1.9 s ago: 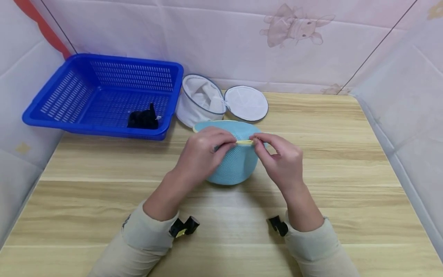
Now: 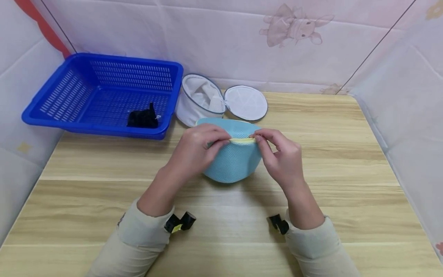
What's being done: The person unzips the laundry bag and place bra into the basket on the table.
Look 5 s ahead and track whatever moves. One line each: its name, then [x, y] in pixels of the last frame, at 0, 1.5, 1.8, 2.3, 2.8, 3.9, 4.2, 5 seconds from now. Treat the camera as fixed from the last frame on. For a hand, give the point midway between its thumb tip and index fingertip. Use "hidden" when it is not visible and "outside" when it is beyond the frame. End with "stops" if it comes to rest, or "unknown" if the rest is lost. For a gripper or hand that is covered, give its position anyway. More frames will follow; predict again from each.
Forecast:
left hand: [227, 140] [233, 142] [230, 141] [239, 146] [234, 144] [238, 147] [237, 144] [235, 144]
right hand: [252, 136] [252, 136] [254, 135] [243, 141] [248, 137] [246, 138] [242, 139] [246, 140]

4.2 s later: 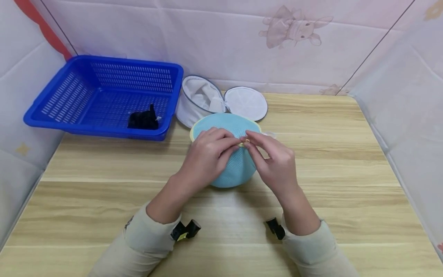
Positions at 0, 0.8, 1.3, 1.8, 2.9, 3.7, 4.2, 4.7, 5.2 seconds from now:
light blue mesh laundry bag: [228, 150] [230, 150] [230, 149] [235, 148] [238, 152] [238, 155] [236, 155] stops
black bra: hidden hidden hidden hidden [242, 149] [242, 149] [242, 149] [252, 160] [250, 148]
left hand: [237, 145] [235, 144] [233, 143] [223, 152] [230, 159] [228, 152] [233, 152] [243, 155] [244, 149]
right hand: [242, 139] [246, 140] [253, 135] [262, 134] [277, 129] [259, 154] [257, 155] [255, 154] [259, 152]

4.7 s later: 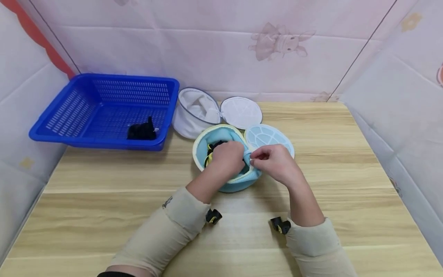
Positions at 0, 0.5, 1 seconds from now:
black bra: [244, 165] [242, 154] [206, 110]
left hand: [237, 161] [238, 155] [209, 104]

